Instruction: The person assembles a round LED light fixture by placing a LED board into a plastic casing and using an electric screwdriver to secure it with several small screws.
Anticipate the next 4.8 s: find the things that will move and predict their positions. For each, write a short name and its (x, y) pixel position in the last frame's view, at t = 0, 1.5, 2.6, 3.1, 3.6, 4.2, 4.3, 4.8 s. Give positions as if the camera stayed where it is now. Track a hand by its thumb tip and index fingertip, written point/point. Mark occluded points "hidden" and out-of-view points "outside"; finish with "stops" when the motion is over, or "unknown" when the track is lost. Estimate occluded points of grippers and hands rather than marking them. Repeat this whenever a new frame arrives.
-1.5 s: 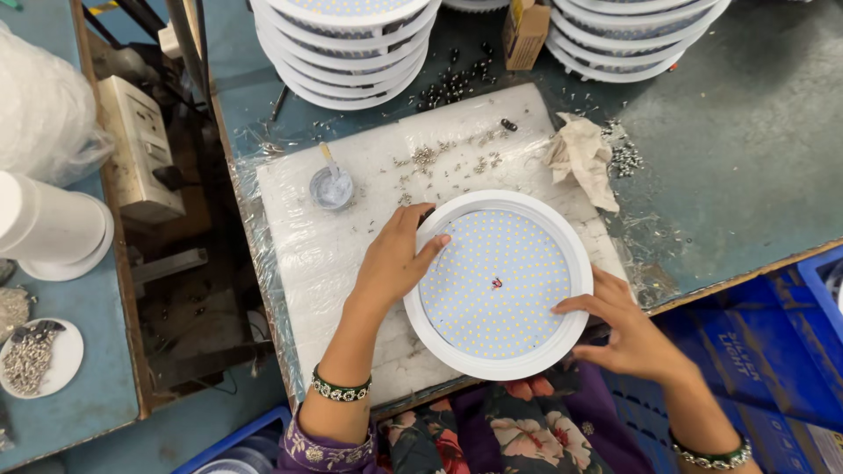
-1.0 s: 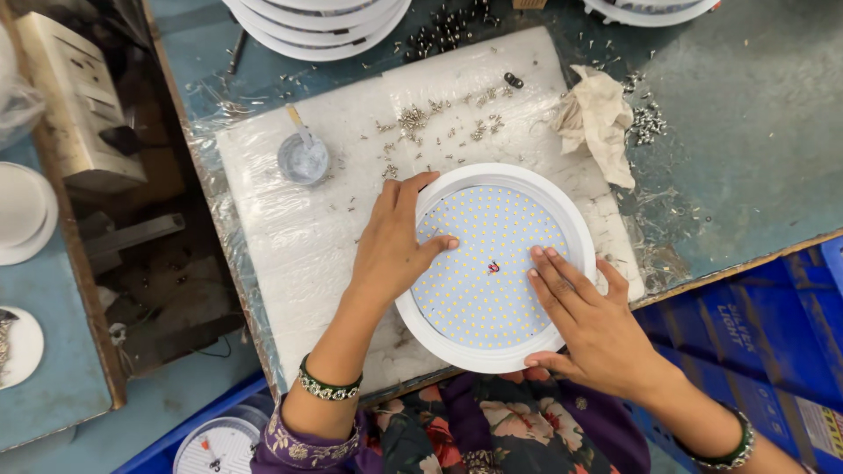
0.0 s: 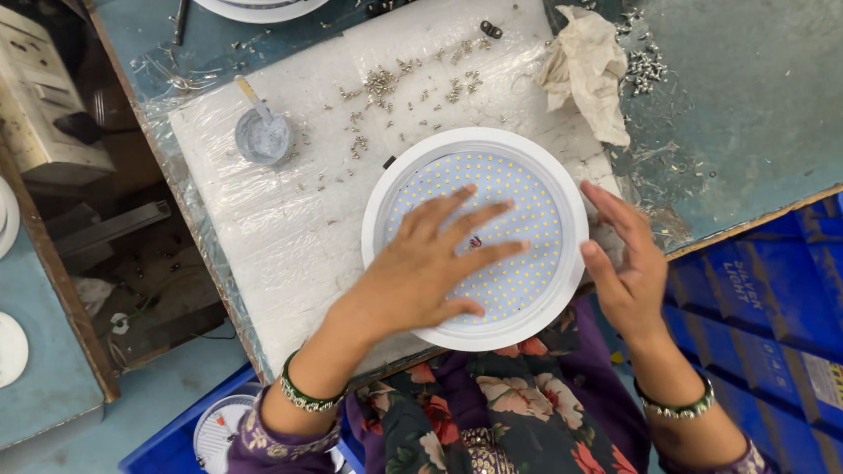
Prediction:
round white LED light fixture: (476, 240) (472, 242) (469, 243) (468, 242) (480, 247) (468, 177) (463, 187) (495, 239)
left hand: (475, 315)/(513, 240) (509, 308)/(514, 246) (515, 303)/(510, 238) (509, 312)/(504, 240) (526, 354)/(545, 306) (424, 265)/(426, 218) (436, 277)/(433, 225) (549, 354)/(565, 313)
right hand: (580, 240)/(595, 192) (550, 227)/(561, 185) (547, 225)/(559, 187) (548, 224)/(560, 187) (603, 237)/(579, 200) (602, 284)/(559, 256) (599, 278)/(552, 254) (606, 242)/(577, 236)

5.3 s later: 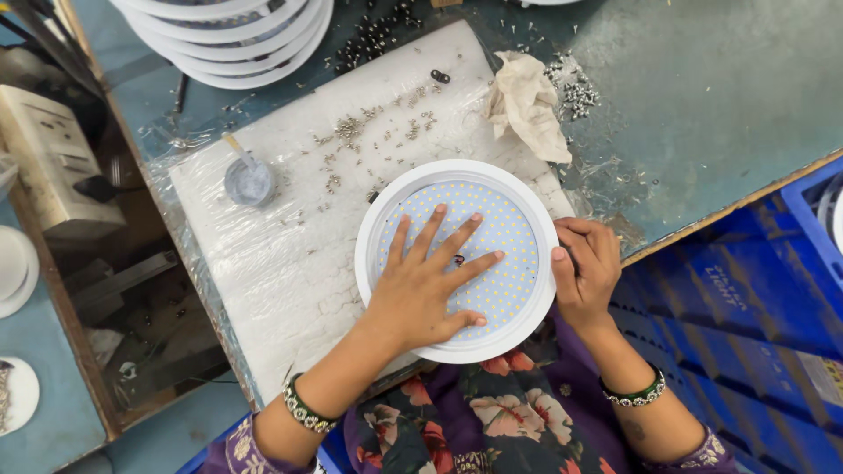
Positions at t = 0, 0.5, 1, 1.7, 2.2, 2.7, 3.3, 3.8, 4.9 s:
left hand: (486, 327)/(503, 256) (496, 320)/(502, 254) (499, 316)/(499, 248) (493, 321)/(499, 253) (492, 326)/(499, 256) (487, 331)/(495, 259) (487, 335)/(494, 259) (489, 335)/(508, 262) (495, 324)/(508, 255)
right hand: (554, 248)/(553, 230) (555, 251)/(553, 236) (556, 251)/(553, 235) (551, 255)/(550, 238) (552, 254)/(551, 238) (562, 252)/(560, 239) (679, 248)/(658, 235) (639, 253)/(657, 222) (544, 253)/(544, 215)

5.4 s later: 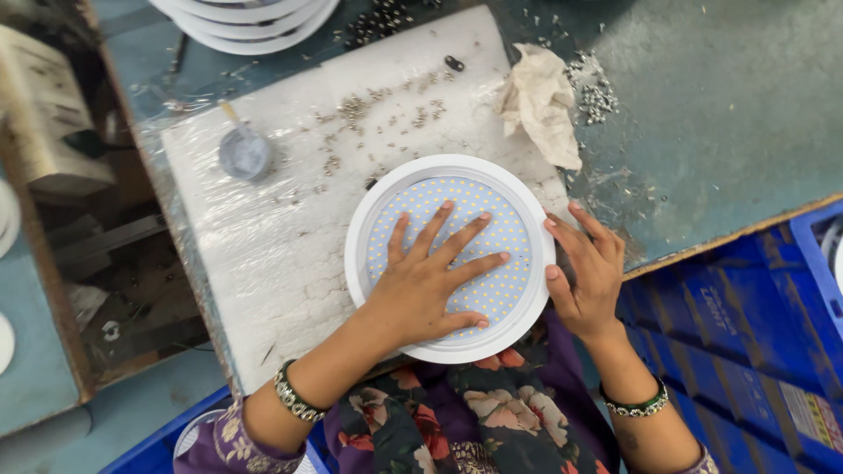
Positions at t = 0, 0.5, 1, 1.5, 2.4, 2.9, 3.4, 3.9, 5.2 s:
green electric screwdriver: hidden hidden hidden hidden hidden outside outside (458, 2) (551, 164)
pinch of small silver screws: hidden hidden (343, 120) (345, 115) (408, 216) (406, 228) stops
small silver screw: hidden hidden hidden hidden hidden (403, 175) (389, 154) (410, 178) (426, 222)
left hand: (484, 334)/(506, 261) (360, 204)/(354, 175) (348, 140)/(350, 131) (353, 142)/(358, 115) (399, 201)/(415, 193) (396, 175)/(403, 163) (388, 163)/(385, 139) (404, 179)/(378, 125) (440, 221)/(445, 165)
right hand: (547, 263)/(551, 224) (548, 257)/(551, 220) (546, 258)/(551, 223) (547, 255)/(551, 221) (566, 245)/(559, 211) outside outside (366, 105)/(387, 62) (441, 204)/(468, 172)

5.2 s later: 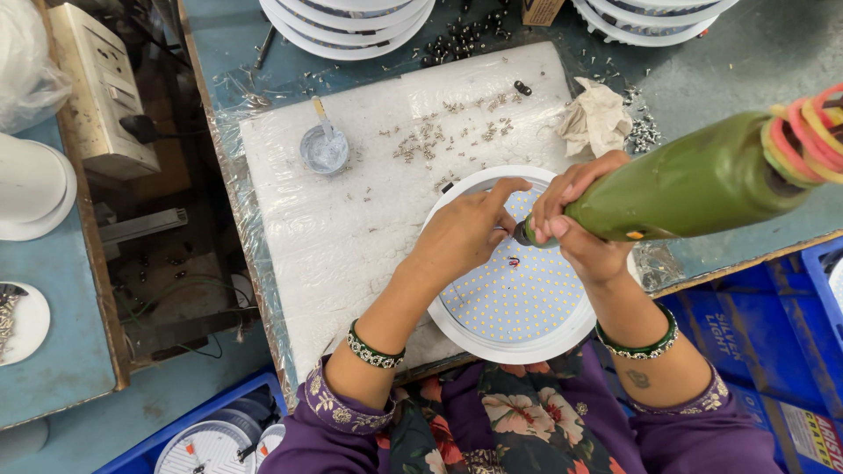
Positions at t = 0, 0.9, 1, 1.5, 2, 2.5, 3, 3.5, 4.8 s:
green electric screwdriver: (672, 187) (655, 190) (653, 187) (650, 183) (654, 184) (721, 192) (737, 267) (731, 299) (642, 289)
left hand: (505, 238)/(524, 185) (500, 250)/(523, 195) (500, 252)/(522, 196) (501, 252)/(517, 205) (501, 256)/(519, 210) (491, 243)/(489, 238) (502, 308)/(504, 293) (515, 319)/(508, 304) (501, 297)/(502, 270)
right hand: (549, 215)/(579, 189) (537, 218)/(565, 193) (538, 217)/(565, 191) (533, 215)/(560, 189) (537, 218)/(564, 192) (594, 235)/(624, 206) (592, 309)/(615, 273) (586, 333)/(610, 290) (533, 310)/(561, 279)

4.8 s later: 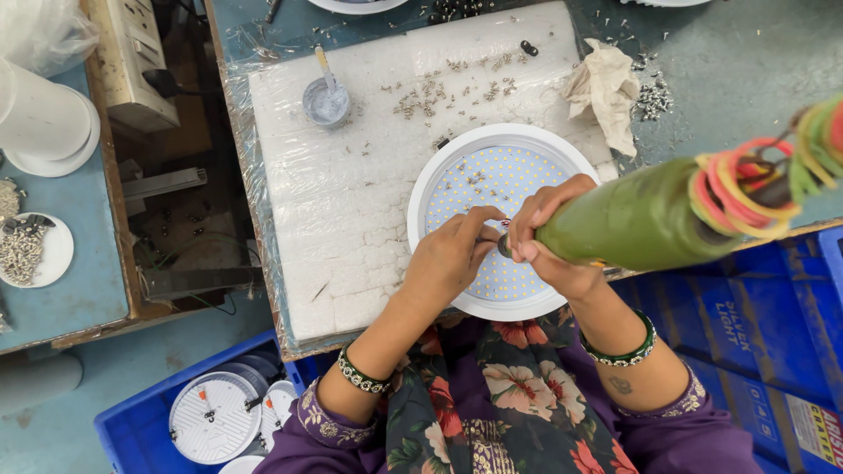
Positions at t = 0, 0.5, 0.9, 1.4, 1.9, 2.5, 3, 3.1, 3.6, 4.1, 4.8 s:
green electric screwdriver: (626, 220) (605, 233) (668, 185) (689, 184) (693, 172) (669, 178) (602, 153) (601, 153) (598, 151) (615, 149) (641, 148)
small silver screw: hidden hidden hidden hidden (499, 243) (493, 235) (476, 218) (474, 218) hidden hidden hidden
left hand: (495, 244)/(496, 216) (494, 241)/(492, 212) (451, 215)/(450, 197) (480, 221)/(476, 212) (492, 243)/(477, 208) (488, 233)/(475, 199) (473, 221)/(470, 179) (472, 220)/(471, 180) (462, 250)/(456, 206) (464, 242)/(461, 206) (479, 226)/(476, 223)
right hand: (518, 242)/(547, 213) (503, 242)/(535, 218) (543, 221)/(575, 192) (552, 225)/(585, 194) (554, 223)/(582, 188) (533, 218)/(567, 183) (496, 194)/(523, 165) (495, 194)/(523, 166) (488, 190)/(517, 163) (501, 187)/(528, 159) (518, 192)/(548, 163)

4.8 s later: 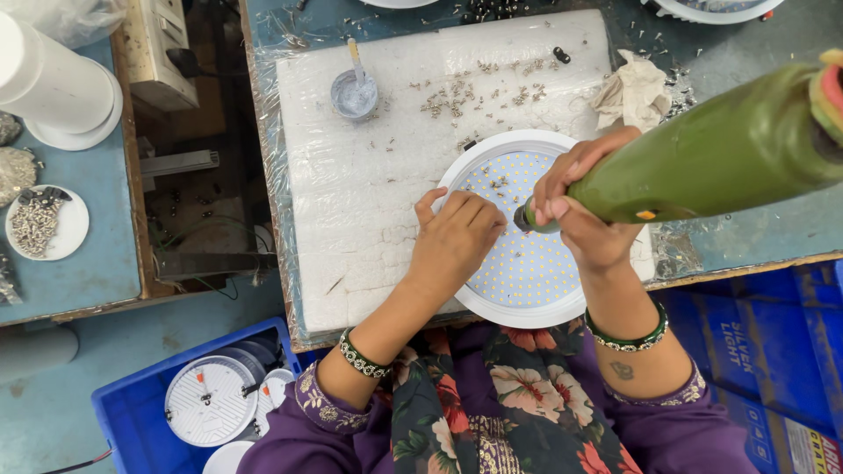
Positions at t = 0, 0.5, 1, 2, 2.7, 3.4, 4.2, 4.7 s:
green electric screwdriver: (685, 161) (692, 172) (703, 180) (681, 183) (635, 154) (623, 145) (631, 143) (739, 155)
small silver screw: hidden hidden (519, 238) (511, 238) (495, 218) (492, 214) (493, 213) hidden
left hand: (500, 227)/(498, 224) (498, 232)/(500, 234) (513, 247)/(509, 233) (505, 240)/(498, 212) (492, 218)/(495, 186) (492, 215)/(493, 184) (491, 215)/(492, 185) (493, 182)/(497, 170)
right hand: (551, 196)/(584, 168) (556, 211)/(591, 181) (571, 221)/(602, 192) (565, 218)/(595, 191) (523, 189)/(554, 164) (515, 182)/(544, 165) (519, 191)/(544, 163) (623, 189)/(660, 162)

